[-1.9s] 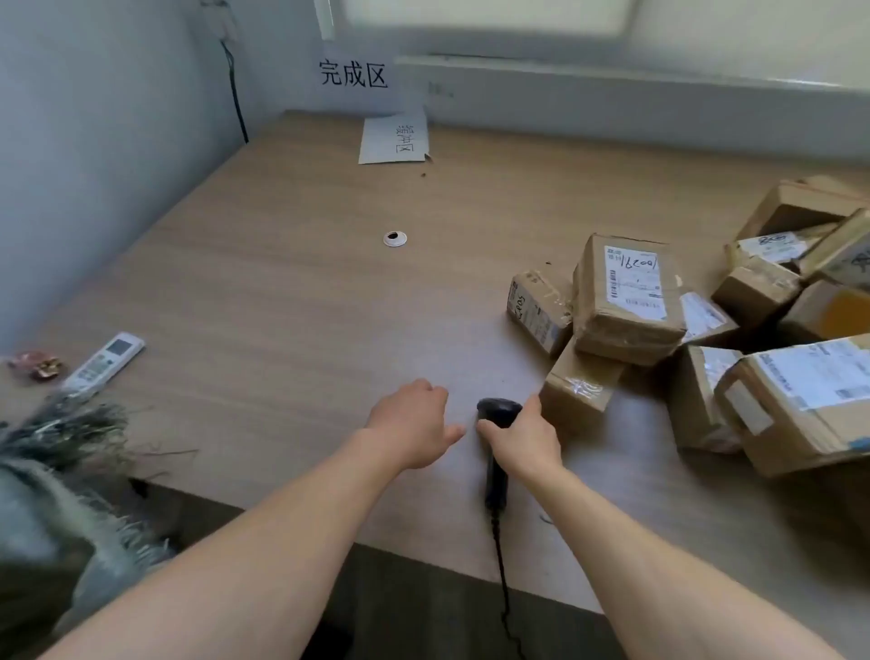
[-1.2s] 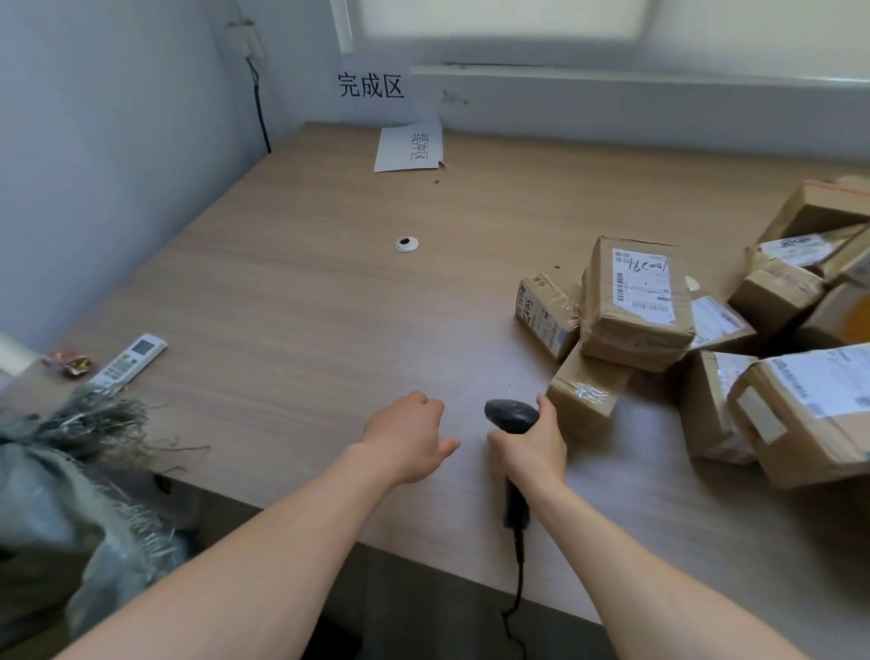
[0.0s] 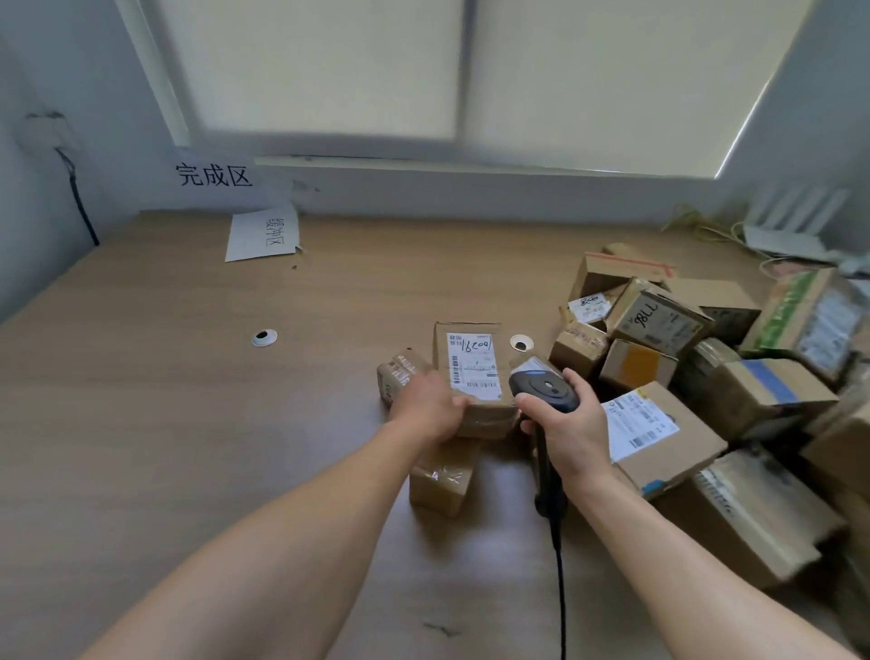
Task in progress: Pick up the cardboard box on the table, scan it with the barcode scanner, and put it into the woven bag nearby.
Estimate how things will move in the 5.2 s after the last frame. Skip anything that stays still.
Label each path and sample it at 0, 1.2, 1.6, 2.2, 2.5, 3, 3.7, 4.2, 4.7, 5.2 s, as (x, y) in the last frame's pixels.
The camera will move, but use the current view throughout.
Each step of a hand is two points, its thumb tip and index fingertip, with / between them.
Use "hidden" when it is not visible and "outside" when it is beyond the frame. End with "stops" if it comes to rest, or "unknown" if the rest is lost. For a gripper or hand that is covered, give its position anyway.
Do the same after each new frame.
black barcode scanner: (545, 411) (497, 406) (459, 437) (368, 610) outside outside hidden outside (287, 624) (553, 462)
cardboard box with handwritten label: (474, 377) (440, 359) (394, 388) (254, 540) outside hidden hidden hidden hidden hidden
left hand: (462, 393)/(443, 385) (411, 396)/(409, 340) (355, 412)/(361, 338) (209, 523)/(231, 394) (35, 609)/(85, 440) outside outside outside (86, 615)/(55, 561) (433, 466)/(404, 436)
right hand: (517, 400)/(555, 365) (461, 403)/(497, 369) (433, 467)/(446, 404) outside/(319, 535) outside/(133, 587) unknown

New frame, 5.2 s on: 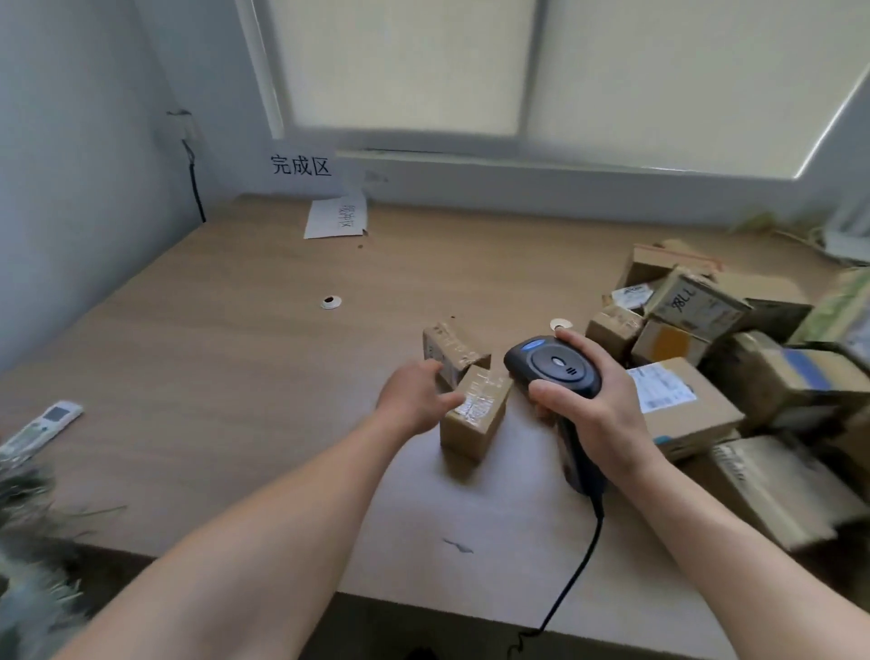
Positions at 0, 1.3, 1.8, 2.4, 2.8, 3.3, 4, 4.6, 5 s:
black barcode scanner: (557, 380) (532, 356) (533, 358) (534, 371) (541, 423) (501, 460) (82, 501) outside outside
small cardboard box with blue-marked label: (476, 412) (455, 408) (446, 401) (441, 405) (418, 478) (383, 459) (56, 450) outside outside
left hand: (463, 396)/(441, 373) (449, 417)/(446, 396) (438, 420)/(434, 384) (433, 419)/(428, 371) (405, 522)/(403, 458) (359, 489)/(359, 424) (3, 489)/(43, 395) outside outside
right hand: (530, 394)/(549, 334) (511, 358)/(535, 323) (512, 359)/(535, 326) (512, 377)/(532, 333) (518, 435)/(533, 373) (472, 490)/(488, 396) (18, 570)/(80, 427) outside outside

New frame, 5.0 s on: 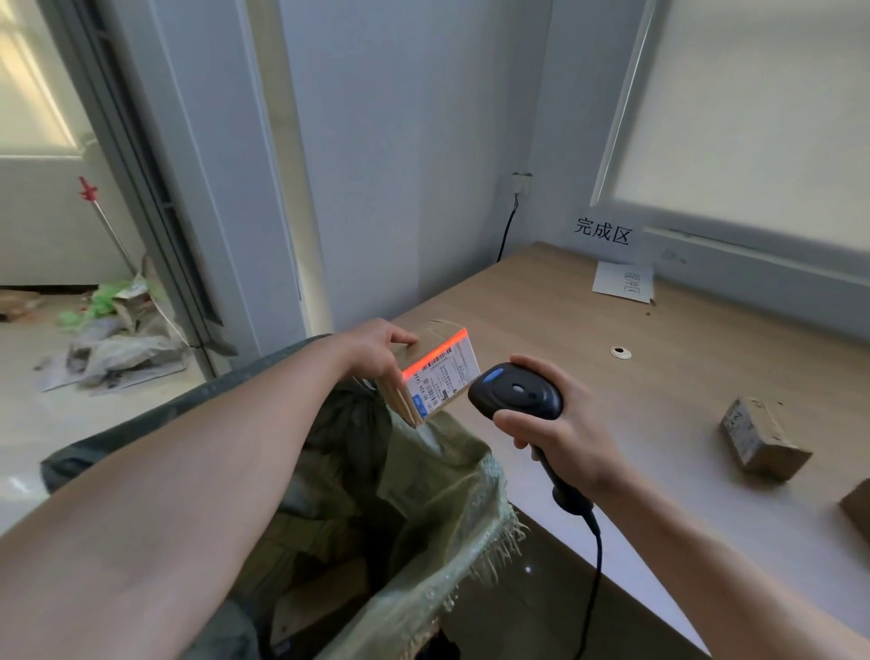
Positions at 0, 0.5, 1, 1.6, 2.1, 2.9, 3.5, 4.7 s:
black barcode scanner: (519, 400) (497, 406) (478, 409) (463, 403) (468, 390) (459, 389) (435, 411) (766, 440)
small cardboard box with blue-marked label: (432, 372) (415, 377) (397, 382) (390, 359) (382, 336) (367, 334) (330, 427) hidden
left hand: (405, 392)/(411, 337) (390, 396)/(394, 342) (374, 401)/(378, 347) (356, 400)/(353, 334) (376, 380)/(352, 321) (362, 384)/(339, 327) (306, 468)/(299, 395) (563, 391)/(545, 363)
right hand: (497, 423)/(505, 361) (479, 429)/(484, 369) (458, 434)/(463, 372) (438, 425)/(449, 367) (443, 405)/(456, 357) (436, 400)/(447, 358) (412, 424)/(423, 378) (746, 448)/(741, 397)

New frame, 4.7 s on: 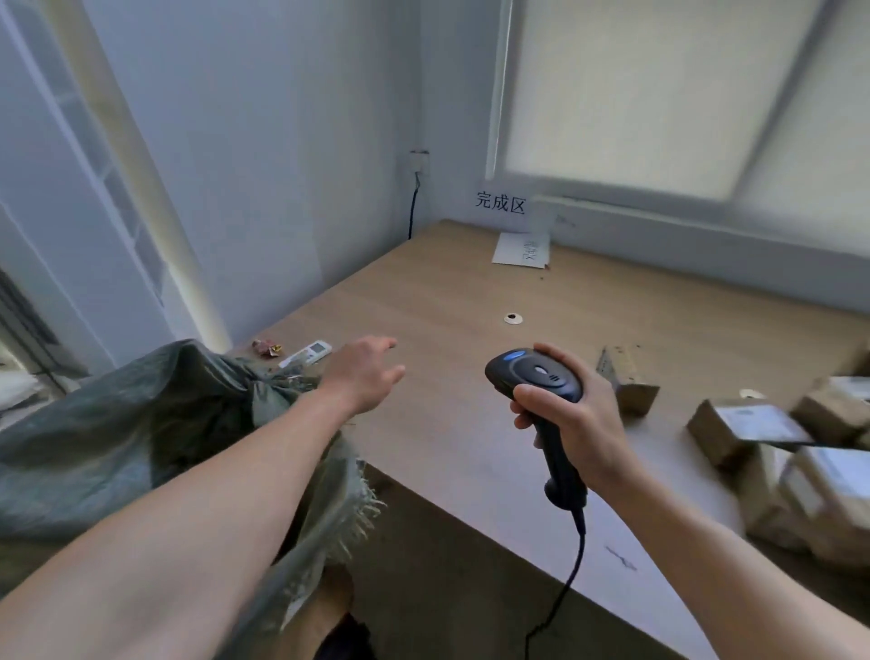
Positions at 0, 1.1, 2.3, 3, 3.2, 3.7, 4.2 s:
black barcode scanner: (538, 384) (747, 357) (718, 392) (608, 380) (555, 371) (450, 368) (379, 362)
small cardboard box marked 5082: (628, 380) (633, 385) (582, 383) (494, 348) (463, 341) (397, 337) (351, 339)
left hand: (402, 364)/(390, 339) (614, 349)/(648, 351) (573, 394)/(557, 369) (485, 381)/(459, 317) (453, 375)/(426, 308) (381, 371)/(358, 312) (333, 375)/(313, 318)
right hand: (513, 394)/(526, 348) (726, 349)/(748, 339) (699, 392)/(705, 360) (584, 378)/(594, 338) (528, 372)/(544, 329) (419, 373)/(441, 327) (347, 366)/(376, 320)

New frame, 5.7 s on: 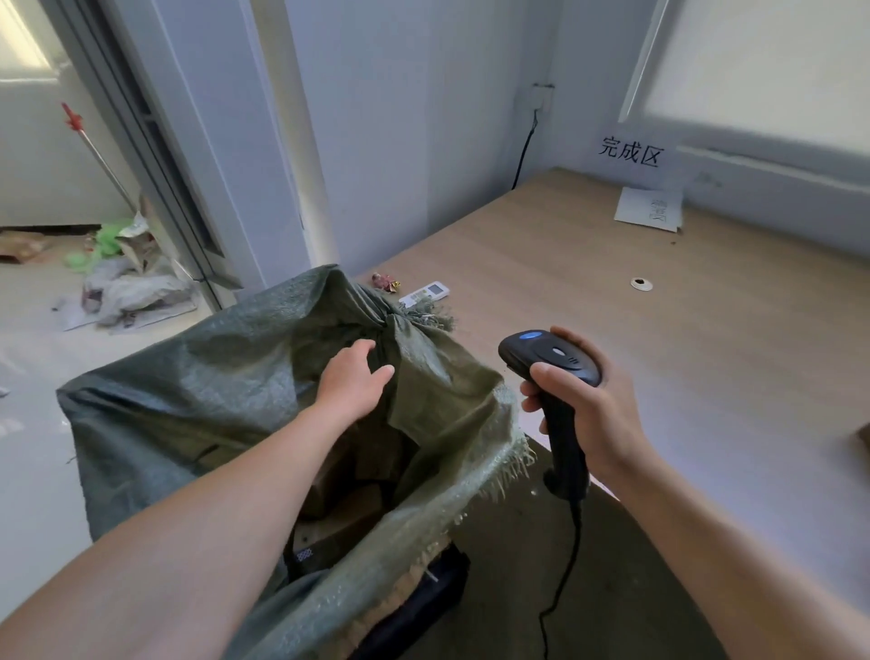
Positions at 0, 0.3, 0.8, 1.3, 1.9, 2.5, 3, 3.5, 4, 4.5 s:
black barcode scanner: (553, 373) (710, 379) outside outside outside outside outside outside outside outside
cardboard box with white label and blue sticker: outside outside outside outside outside outside (753, 459) (783, 524) (796, 449) (797, 332)
left hand: (389, 365)/(370, 341) (506, 337)/(485, 313) (807, 380)/(768, 349) outside outside outside (740, 497)/(724, 414) (761, 522)/(792, 494) (772, 461)/(784, 391) (788, 368)/(748, 280)
right hand: (532, 373)/(541, 330) (692, 380)/(689, 328) outside outside outside outside outside outside outside outside

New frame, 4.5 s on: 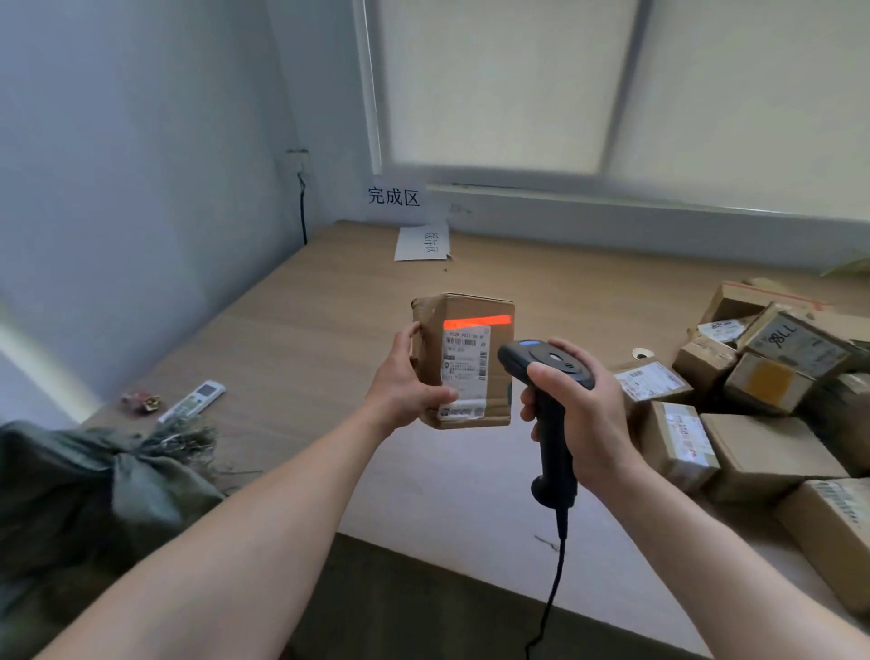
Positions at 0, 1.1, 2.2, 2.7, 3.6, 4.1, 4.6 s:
black barcode scanner: (548, 377) (473, 445) (74, 497) (33, 538) (169, 509) (494, 464) (867, 474)
cardboard box with white label and blue sticker: (465, 361) (367, 423) outside outside outside outside hidden
left hand: (460, 399)/(422, 324) (369, 446)/(302, 376) (11, 527)/outside outside (60, 568)/(56, 554) (313, 442)/(301, 426) (612, 415)/(590, 392)
right hand: (532, 371)/(540, 340) (449, 452)/(446, 394) (15, 516)/(75, 440) outside/(33, 487) (133, 519)/(164, 467) (473, 474)/(470, 408) (856, 464)/(840, 409)

